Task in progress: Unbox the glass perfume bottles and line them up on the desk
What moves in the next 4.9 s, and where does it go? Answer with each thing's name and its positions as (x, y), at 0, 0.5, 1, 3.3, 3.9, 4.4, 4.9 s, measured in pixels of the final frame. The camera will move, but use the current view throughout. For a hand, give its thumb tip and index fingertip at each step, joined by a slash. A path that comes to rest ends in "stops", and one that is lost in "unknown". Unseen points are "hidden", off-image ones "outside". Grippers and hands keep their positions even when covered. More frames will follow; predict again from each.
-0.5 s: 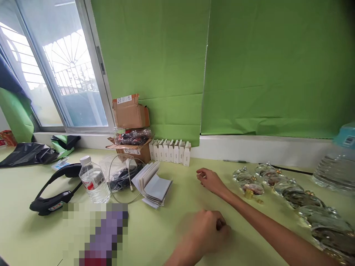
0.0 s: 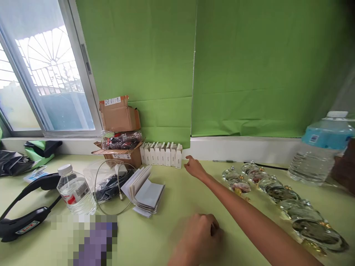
small white perfume box with red picture: (179, 157) (180, 156) (197, 177) (234, 206) stops
white cardboard box insert: (148, 192) (148, 192) (148, 192) (148, 192) (148, 192) (148, 192) (142, 180)
left hand: (218, 235)/(222, 235) (217, 231)/(221, 235) (203, 210)/(205, 217) (193, 254)/(184, 239) (210, 208)/(204, 209) (160, 188)/(155, 183) (145, 191)/(143, 188)
right hand: (187, 165)/(187, 158) (181, 161)/(180, 160) (199, 174)/(199, 176) (257, 263)/outside (261, 248)/outside (252, 253)/outside (248, 258)/outside

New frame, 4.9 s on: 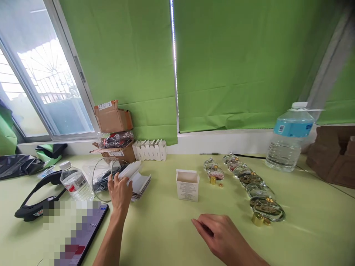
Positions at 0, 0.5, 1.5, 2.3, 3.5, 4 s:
white cardboard box insert: (130, 172) (139, 174) (134, 177) (164, 172) (199, 200) (210, 193)
left hand: (130, 181)/(129, 179) (131, 173)/(131, 173) (125, 176)/(126, 172) (152, 180)/(160, 181) (190, 202)/(182, 180) (181, 193)/(179, 179)
right hand: (196, 222)/(205, 236) (197, 220)/(206, 234) (195, 226)/(200, 235) (199, 207)/(195, 191) (209, 200)/(202, 197) (217, 192)/(215, 194)

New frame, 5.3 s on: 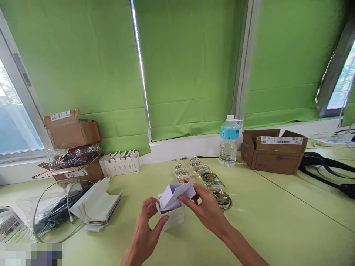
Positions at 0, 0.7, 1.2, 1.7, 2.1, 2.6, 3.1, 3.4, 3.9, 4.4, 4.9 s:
small white perfume box with red picture: (172, 216) (174, 211) (172, 209) (164, 205) (159, 201) (150, 192) stops
white cardboard box insert: (177, 196) (173, 200) (170, 200) (162, 196) (158, 192) (149, 184) stops
round glass perfume bottle with pink label: (183, 179) (183, 179) (183, 179) (183, 179) (183, 179) (183, 177) (183, 178) (184, 175) (167, 203) (160, 205) (167, 212)
left hand: (165, 216)/(160, 203) (164, 217)/(160, 201) (163, 217)/(159, 200) (157, 208)/(147, 189) (157, 212)/(156, 199) (147, 204)/(144, 192) (146, 205)/(144, 193) (147, 203)/(140, 190) (165, 216)/(157, 200) (161, 210)/(156, 202) (168, 216)/(164, 209)
right hand: (181, 195)/(183, 195) (183, 200)/(179, 190) (183, 200)/(177, 198) (191, 190)/(185, 182) (193, 187)/(188, 179) (186, 180)/(187, 174) (184, 177)/(185, 174) (185, 178)/(183, 171) (171, 207)/(169, 198) (189, 192)/(183, 187) (195, 193)/(187, 192)

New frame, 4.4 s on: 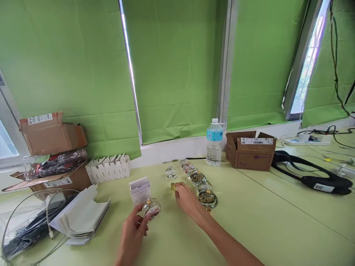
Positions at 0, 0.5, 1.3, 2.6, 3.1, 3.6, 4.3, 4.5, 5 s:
round glass perfume bottle with pink label: (151, 209) (157, 216) (156, 217) (155, 219) (152, 220) (151, 220) (155, 219) stops
tiny gold spray nozzle: (178, 188) (178, 187) (156, 204) (154, 207) hidden hidden hidden (155, 207) (156, 208)
left hand: (151, 213)/(146, 206) (158, 219)/(154, 213) (158, 220)/(155, 214) stops
right hand: (178, 193)/(173, 189) (184, 193)/(177, 193) (158, 203)/(155, 206) (157, 206)/(159, 212) (157, 210)/(156, 216) (156, 208)/(155, 213) (156, 198)/(156, 205) (169, 190)/(165, 185) (171, 190)/(167, 188)

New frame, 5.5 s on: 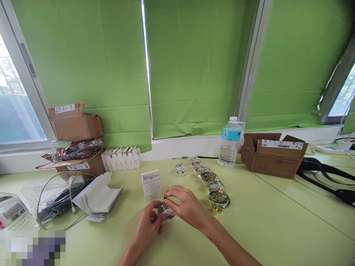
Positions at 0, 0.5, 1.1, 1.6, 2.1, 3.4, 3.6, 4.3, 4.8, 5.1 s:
small white perfume box with red picture: (151, 186) (151, 186) (151, 186) (161, 197) (167, 196) stops
white cardboard box insert: (151, 178) (151, 178) (151, 178) (156, 184) (163, 190) (162, 192) (163, 191) hidden hidden hidden
round glass perfume bottle with pink label: (166, 211) (165, 211) (167, 210) (169, 186) (169, 190) (167, 194) (167, 193) hidden hidden hidden
gold perfume cap: (166, 197) (166, 198) (166, 200) (180, 176) (176, 185) (170, 193) (168, 191) hidden hidden hidden
left hand: (169, 212)/(165, 208) (167, 212)/(165, 208) (146, 191)/(144, 182) (158, 192)/(158, 188) (164, 200)/(163, 186) (165, 200)/(163, 186) (164, 198)/(163, 190) (161, 188)/(161, 186) (162, 192)/(164, 186) (162, 194)/(164, 186)
right hand: (167, 199)/(164, 198) (166, 201)/(164, 198) (166, 215)/(170, 210) (175, 191)/(177, 192) (175, 192)/(172, 187) (172, 198)/(167, 198) (175, 198)/(171, 200) (176, 189)/(171, 182) (176, 188)/(171, 185) (177, 190)/(171, 186)

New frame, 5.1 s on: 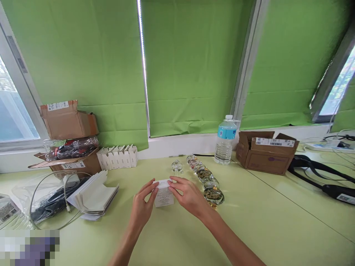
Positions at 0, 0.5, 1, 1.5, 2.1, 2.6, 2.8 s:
small white perfume box with red picture: (164, 194) (163, 193) (161, 194) (159, 192) (152, 165) (150, 152) (151, 152)
left hand: (158, 191)/(160, 184) (156, 191)/(155, 181) (159, 202)/(157, 190) (158, 198)/(157, 188) (147, 187)/(148, 192) stops
right hand: (173, 188)/(167, 184) (167, 205)/(166, 194) (167, 204)/(163, 194) (167, 200)/(167, 188) (155, 169)/(156, 165) (151, 158)/(153, 159) (139, 159)/(140, 160)

